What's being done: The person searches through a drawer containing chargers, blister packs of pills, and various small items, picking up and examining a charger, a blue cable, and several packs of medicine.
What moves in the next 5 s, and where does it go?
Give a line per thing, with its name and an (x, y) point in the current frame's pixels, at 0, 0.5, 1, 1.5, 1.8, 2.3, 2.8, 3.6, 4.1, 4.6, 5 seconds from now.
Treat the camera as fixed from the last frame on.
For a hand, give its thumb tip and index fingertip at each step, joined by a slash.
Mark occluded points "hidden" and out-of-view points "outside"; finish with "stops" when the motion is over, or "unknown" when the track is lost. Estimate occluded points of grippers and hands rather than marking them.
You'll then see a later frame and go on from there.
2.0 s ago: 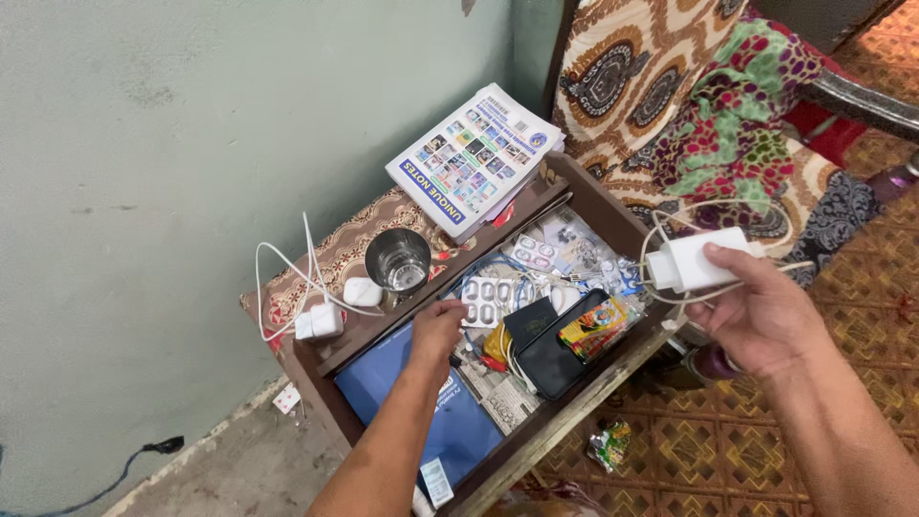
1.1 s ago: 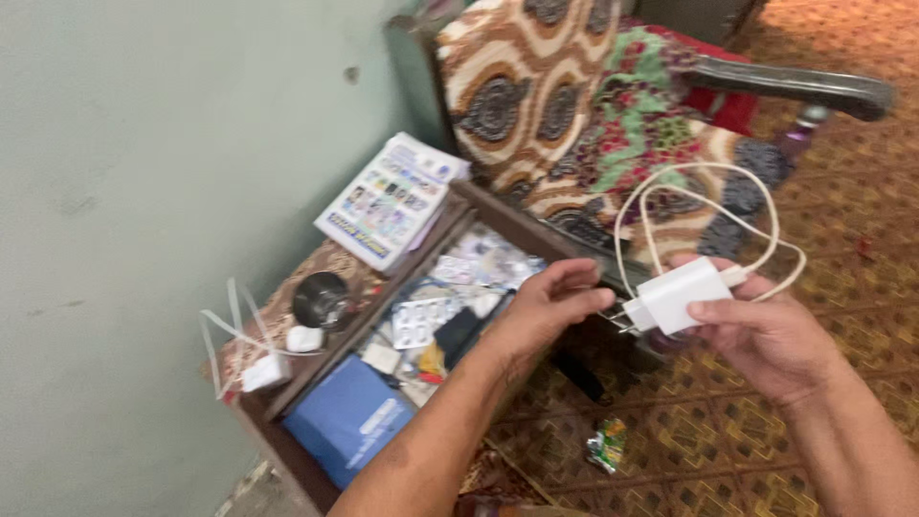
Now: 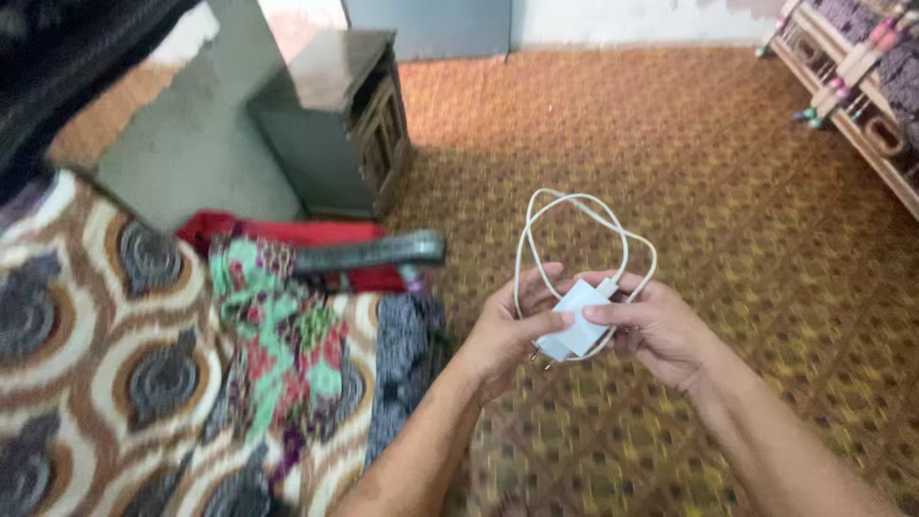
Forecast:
white charger with cable: (577, 319) (551, 112) (527, 33) (469, 7) outside outside outside (296, 18) (235, 43) (175, 59) (129, 85)
left hand: (568, 317)/(561, 265) (547, 120)/(529, 93) (526, 31)/(506, 25) (468, 1)/(455, 1) outside outside outside/(352, 2) (292, 29)/(283, 39) (232, 51)/(238, 57) (186, 59)/(182, 69) (133, 82)/(131, 91)
right hand: (591, 312)/(580, 281) (558, 101)/(550, 91) (534, 25)/(525, 35) (476, 6)/(473, 15) outside outside outside (303, 19)/(292, 21) (242, 40)/(232, 45) (176, 54)/(175, 61) (130, 81)/(131, 91)

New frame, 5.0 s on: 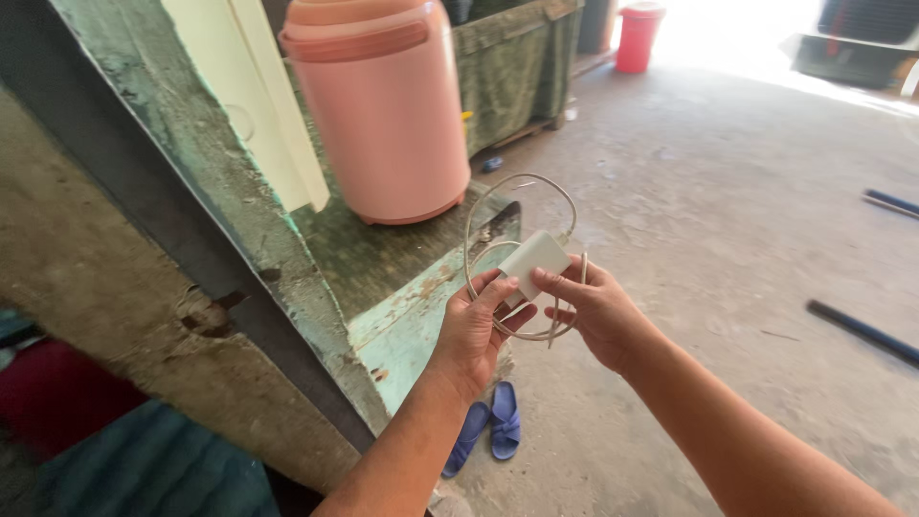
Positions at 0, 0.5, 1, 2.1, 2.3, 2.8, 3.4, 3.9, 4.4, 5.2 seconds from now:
white charger with cable: (533, 266) (458, 199) (458, 188) (419, 175) (408, 193) (244, 278) outside outside (230, 432) (117, 426)
left hand: (512, 277)/(512, 267) (435, 189)/(429, 189) (433, 179)/(415, 177) (371, 171)/(353, 153) (353, 204)/(322, 178) (210, 320)/(192, 263) outside outside outside outside
right hand: (541, 269)/(537, 266) (462, 202)/(447, 214) (463, 188)/(452, 199) (431, 175)/(416, 177) (419, 198)/(404, 199) (261, 299)/(270, 262) outside outside (231, 435)/(234, 448) (116, 401)/(133, 386)

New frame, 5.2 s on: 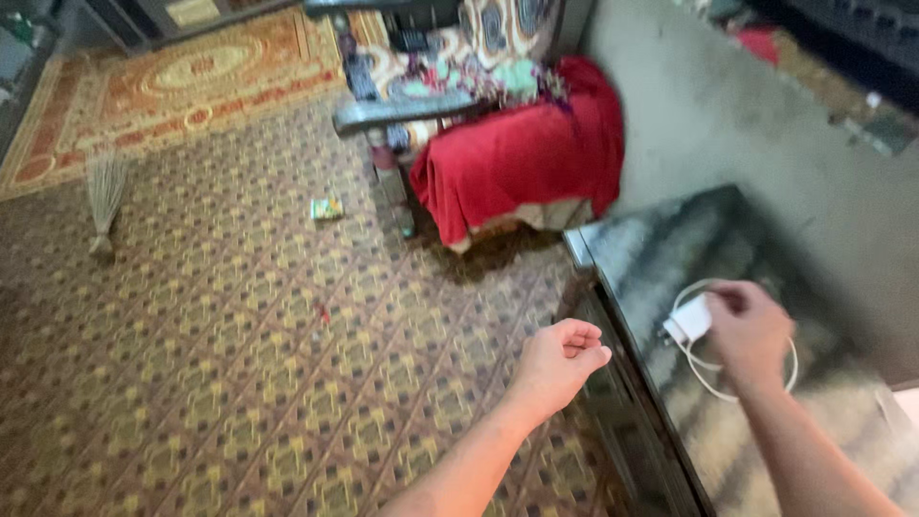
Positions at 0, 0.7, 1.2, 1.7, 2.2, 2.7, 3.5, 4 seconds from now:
left hand: (607, 352)/(597, 335) (312, 116)/(304, 105) (208, 5)/outside outside outside outside outside outside
right hand: (712, 297)/(716, 287) (423, 75)/(426, 69) (329, 2)/outside outside outside outside outside outside

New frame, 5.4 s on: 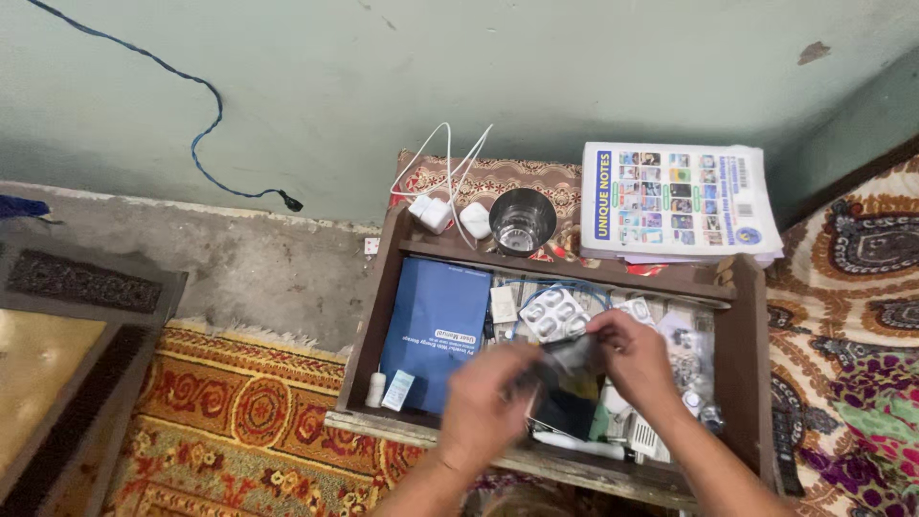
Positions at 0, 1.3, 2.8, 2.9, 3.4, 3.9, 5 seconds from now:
black phone case: (557, 363) (423, 296) (414, 311) stops
orange and yellow packet: (577, 382) (581, 375) (551, 404) (549, 403) (522, 419) (500, 413) (453, 334)
left hand: (536, 379)/(534, 344) (436, 322)/(450, 284) (531, 408)/(538, 400) (536, 414)/(546, 409) (513, 438)/(514, 425) (485, 415)/(485, 401) (393, 329)/(391, 315)
right hand: (593, 349)/(587, 334) (615, 371)/(608, 344) (550, 428)/(554, 390) (561, 411)/(563, 396) (528, 414)/(540, 390) (501, 436)/(500, 414) (457, 346)/(459, 331)

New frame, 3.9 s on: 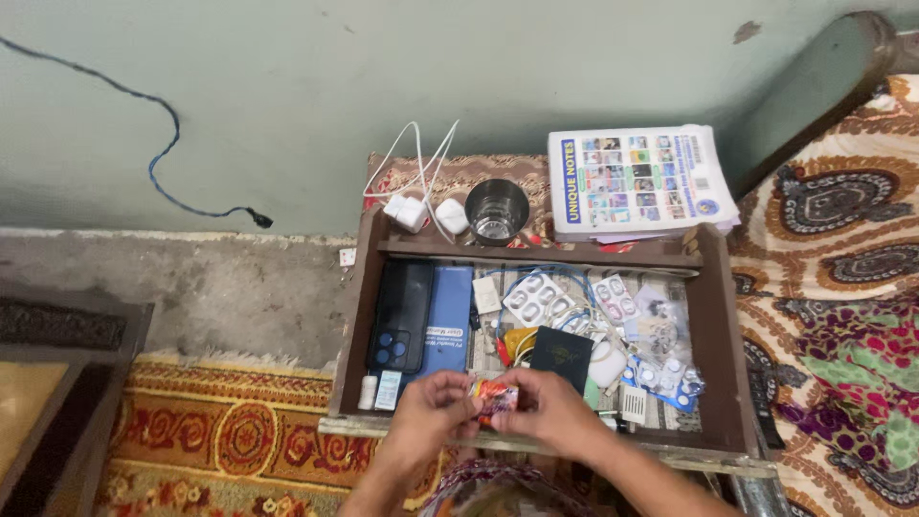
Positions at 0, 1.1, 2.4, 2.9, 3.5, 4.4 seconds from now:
orange and yellow packet: (494, 399) (438, 330) (394, 347) stops
small white plug adapter: (485, 294) (485, 294) (491, 276) hidden hidden (387, 320)
dark pocket booklet: (560, 359) (560, 359) (560, 359) (560, 359) (560, 359) (591, 350)
white paper card: (520, 377) (520, 377) (520, 377) (520, 377) (520, 377) (555, 360)
left hand: (479, 403)/(478, 390) (381, 329)/(378, 315) (500, 307)/(499, 291) (404, 325)/(414, 315) (398, 340)/(406, 320) (549, 365)/(544, 351)
right hand: (497, 420)/(494, 400) (446, 340)/(446, 326) (568, 404)/(556, 381) (543, 379)/(534, 357) (643, 374)/(638, 351) (616, 354)/(612, 349)

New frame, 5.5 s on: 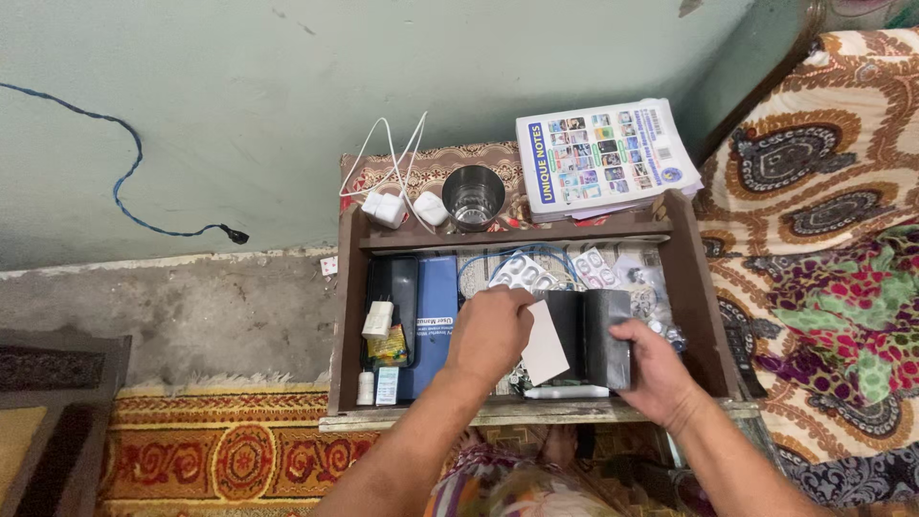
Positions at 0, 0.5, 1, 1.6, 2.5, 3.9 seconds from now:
dark pocket booklet: (587, 337) (590, 347) (566, 331) (403, 295) (403, 275) (387, 292)
left hand: (524, 310)/(531, 300) (530, 317)/(539, 311) (514, 295)/(503, 287) (388, 305)/(377, 283) (405, 296)/(400, 286) (516, 323)/(512, 307)
right hand: (614, 327)/(597, 330) (608, 317)/(568, 327) (579, 336)/(577, 314) (564, 334)/(558, 322) (653, 323)/(651, 313) (545, 358)/(534, 328)

